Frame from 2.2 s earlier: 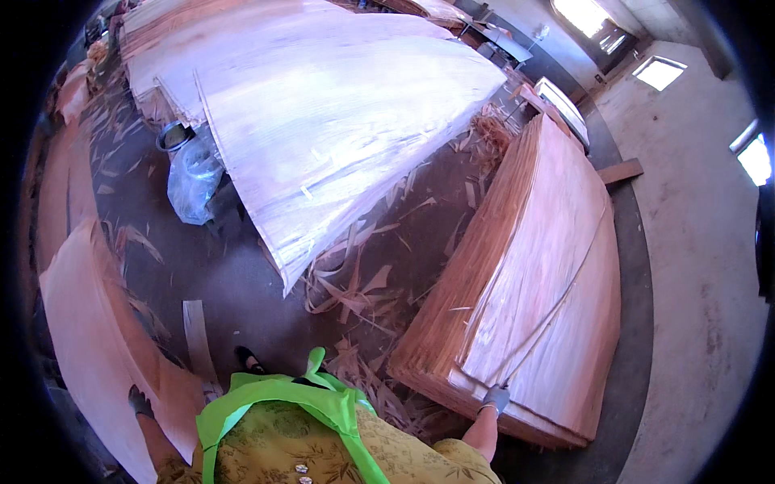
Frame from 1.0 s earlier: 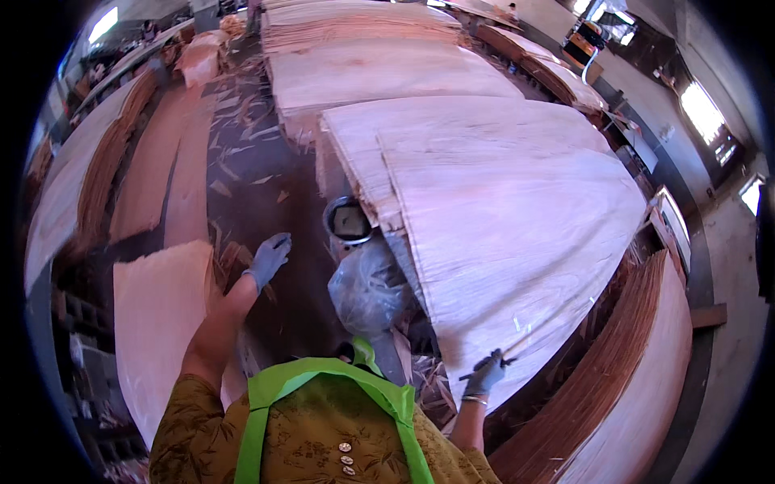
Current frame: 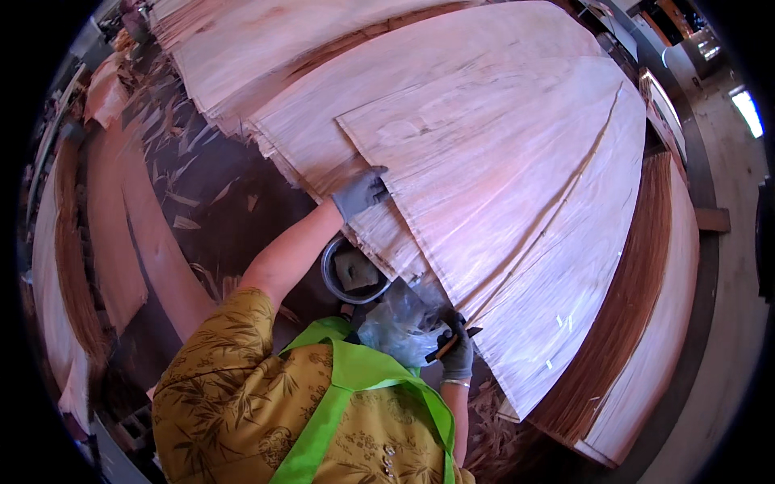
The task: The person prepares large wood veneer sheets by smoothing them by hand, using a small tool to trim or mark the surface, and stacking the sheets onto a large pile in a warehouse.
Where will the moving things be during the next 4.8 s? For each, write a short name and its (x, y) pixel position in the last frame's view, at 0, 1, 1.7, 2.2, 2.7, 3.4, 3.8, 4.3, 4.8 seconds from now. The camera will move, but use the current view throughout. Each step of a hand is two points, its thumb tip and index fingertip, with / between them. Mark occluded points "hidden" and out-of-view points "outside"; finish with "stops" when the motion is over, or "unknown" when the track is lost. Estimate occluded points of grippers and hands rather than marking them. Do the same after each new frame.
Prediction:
large wood veneer sheet: (509, 206) (520, 182) (539, 229) (527, 242) (524, 248) stops
long thin bamboo stick: (567, 197) (574, 210) (606, 287) (611, 290) (590, 289) (584, 300) stops
small black knife: (453, 344) (480, 338) (528, 398) (539, 391) (538, 379) (433, 332) hidden hidden hidden
left hand: (382, 168)/(388, 167) (395, 127)/(399, 112) (431, 287)/(438, 280) (432, 290)/(437, 283) (389, 321)/(391, 313) (415, 323)/(416, 316) (399, 315)/(401, 308) (405, 319)/(408, 314) (410, 324)/(419, 310)
right hand: (460, 325)/(458, 316) (482, 321)/(484, 317) (528, 391)/(527, 391) (543, 382)/(536, 386) (537, 369)/(544, 371) (427, 329)/(431, 329) (426, 328)/(434, 323) (441, 317)/(439, 313) (433, 317)/(433, 312)

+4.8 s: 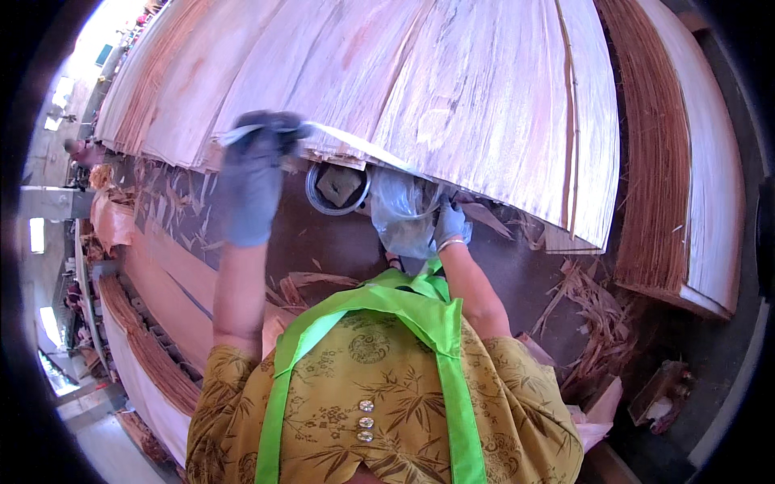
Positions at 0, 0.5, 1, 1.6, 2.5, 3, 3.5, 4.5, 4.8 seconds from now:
small black knife: hidden hidden hidden hidden hidden (415, 253) (407, 220) (446, 192) (382, 172)
white paper tape strip: (351, 143) (255, 238) (294, 266) (407, 212) (396, 227) (399, 262) (384, 239) (388, 198) (418, 150)
left hand: (264, 133)/(268, 120) (81, 316)/(80, 299) (200, 332)/(195, 327) (406, 226)/(404, 219) (388, 241)/(385, 243) (393, 236)/(400, 241) (325, 204)/(344, 199) (329, 202)/(325, 197) (336, 185)/(327, 182)
right hand: (443, 196)/(444, 193) (439, 187)/(438, 189) (435, 189)/(434, 184) (448, 194)/(446, 192) (446, 185)/(446, 178) (396, 239)/(388, 238) (390, 230)/(385, 233) (438, 194)/(434, 193) (386, 158)/(379, 166)

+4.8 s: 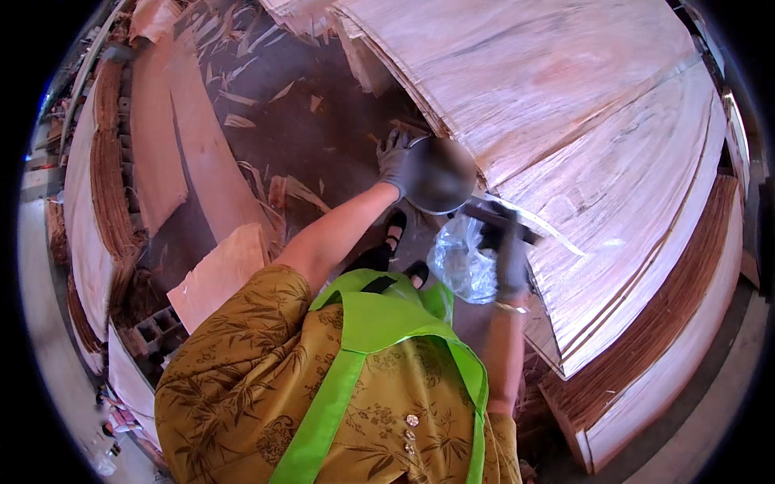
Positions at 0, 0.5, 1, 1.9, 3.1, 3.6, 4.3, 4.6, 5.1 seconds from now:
small black knife: (499, 221) hidden hidden (589, 419) (610, 290) (581, 266) (607, 252) (606, 237) (602, 250)
white paper tape strip: (533, 221) (509, 218) (127, 237) (524, 393) (582, 331) (566, 310) (582, 301) stops
left hand: (425, 164)/(419, 154) (390, 156)/(386, 150) (216, 175)/(209, 172) (511, 202)/(511, 179) (497, 189)/(498, 164) (552, 255)/(563, 244) (558, 241)/(575, 235) (578, 232)/(588, 226) (585, 224)/(593, 221)
right hand: (516, 217)/(498, 210) (443, 188)/(450, 186) (423, 195)/(424, 184) (579, 426)/(578, 425) (601, 288)/(597, 286) (572, 267)/(568, 271) (596, 250)/(592, 249) (596, 237)/(593, 241) (597, 244)/(592, 245)

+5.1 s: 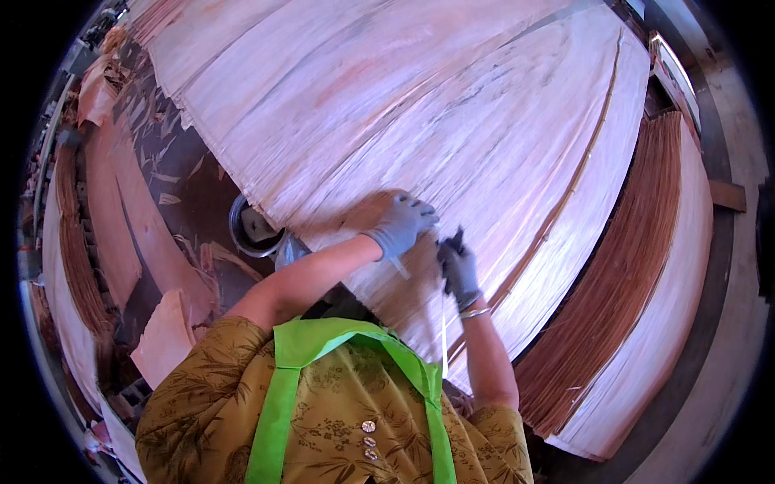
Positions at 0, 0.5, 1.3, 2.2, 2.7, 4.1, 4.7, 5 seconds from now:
large wood veneer sheet: (484, 175) (484, 175) (484, 175) (484, 175) (479, 206) (469, 201) (507, 177) (508, 186)
long thin bamboo stick: (567, 194) (567, 194) (567, 194) (567, 194) (567, 194) (567, 194) (553, 225) (545, 229)
small black knife: (457, 244) (495, 210) (480, 117) (526, 481) (411, 385) (401, 351) (462, 357) (466, 363)
white paper tape strip: (443, 315) (463, 293) (483, 178) (537, 451) (411, 363) hidden (395, 320) hidden
left hand: (421, 223)/(435, 216) (462, 194)/(474, 186) (449, 119)/(461, 112) (310, 217)/(314, 185) (308, 211)/(298, 191) (298, 204)/(318, 207) (328, 218)/(337, 210) (325, 230)/(333, 236)
right hand: (445, 240)/(441, 243) (477, 209)/(476, 215) (471, 125)/(470, 129) (523, 479)/(526, 478) (409, 389)/(409, 386) (402, 353)/(407, 352) (460, 358)/(465, 362) (455, 351)/(450, 357)

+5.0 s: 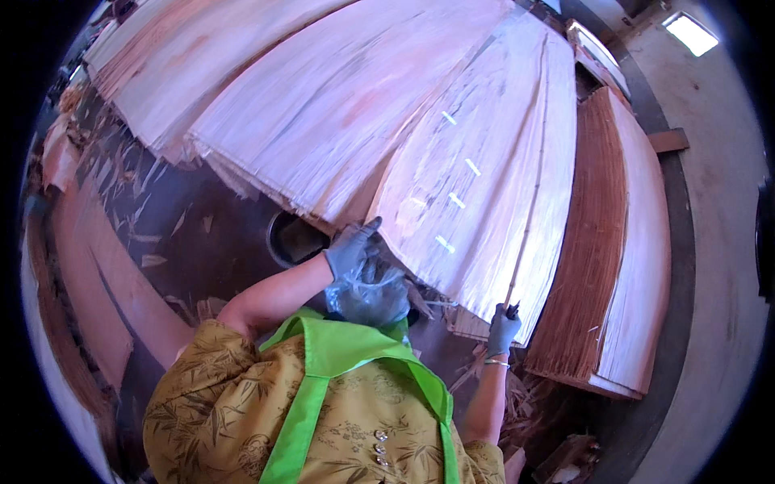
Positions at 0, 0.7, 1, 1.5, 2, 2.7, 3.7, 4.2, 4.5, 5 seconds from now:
large wood veneer sheet: (490, 175) (492, 180) (488, 183) (526, 183) (520, 193) (525, 200) (580, 247) (608, 292) (626, 282) (642, 280)
long thin bamboo stick: (535, 188) (540, 188) (542, 186) (477, 281) (470, 293) (459, 314) (584, 394) (614, 423) (637, 417) (657, 403)
small black knife: (512, 311) (494, 336) (497, 326) (449, 328) (449, 329) (448, 331) (613, 342) (645, 385) (666, 383) (676, 376)
left hand: (379, 223)/(382, 230) (394, 226)/(371, 202) (382, 217)/(368, 227) (546, 260)/(532, 255) (518, 313)/(516, 310) (443, 324)/(448, 325) (450, 348)/(446, 341) (480, 352)/(472, 350) (526, 328)/(526, 327) (575, 302)/(574, 295)
right hand: (500, 305)/(498, 312) (484, 327)/(484, 334) (486, 321)/(486, 328) (445, 325)/(443, 324) (431, 322)/(424, 319) (454, 326)/(450, 327) (605, 339)/(600, 339) (644, 381)/(638, 381) (663, 377)/(659, 374) (675, 374)/(670, 371)

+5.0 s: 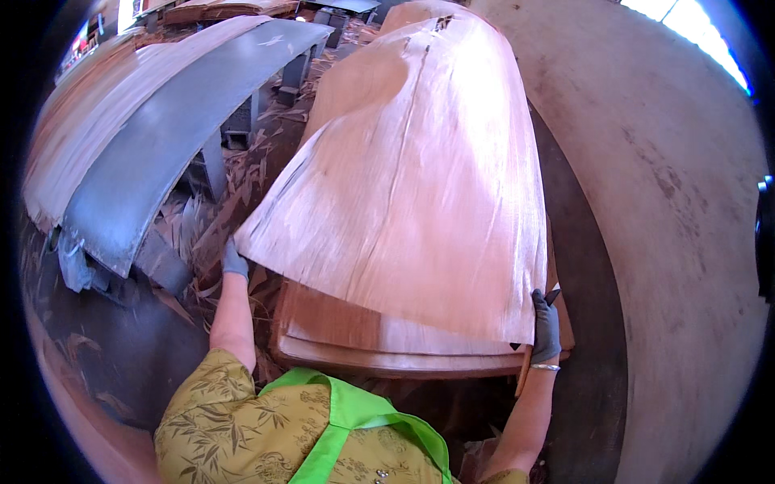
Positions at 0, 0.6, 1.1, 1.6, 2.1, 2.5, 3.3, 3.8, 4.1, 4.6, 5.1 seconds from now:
large wood veneer sheet: (412, 188) (429, 214) (424, 233) (422, 238) (412, 243) (411, 239) (379, 249) (404, 299) (412, 302) (424, 283) (438, 240)
long thin bamboo stick: (523, 373) (547, 357) (546, 358) hidden hidden hidden hidden (523, 367) (524, 372) (525, 376) (525, 387)
small black knife: (551, 296) (560, 309) (553, 317) (554, 327) (536, 346) (540, 331) (533, 343) (528, 351) (528, 356) (532, 364) hidden
left hand: (233, 236)/(243, 232) (296, 277)/(283, 265) (320, 303)/(304, 290) (301, 307)/(295, 298) (276, 324)/(268, 320) (289, 314)/(281, 309) (280, 334)/(278, 336) (253, 330)/(246, 334) (238, 322)/(240, 326) (291, 324)/(271, 323) (420, 356)/(411, 335)
right hand: (537, 293)/(527, 294) (552, 310)/(551, 303) (545, 314)/(551, 306) (543, 324)/(547, 319) (529, 341)/(530, 340) (535, 328)/(535, 330) (520, 349)/(520, 347) (523, 352)/(525, 350) (521, 359)/(522, 355) (529, 364)/(532, 364) (521, 407)/(522, 409)

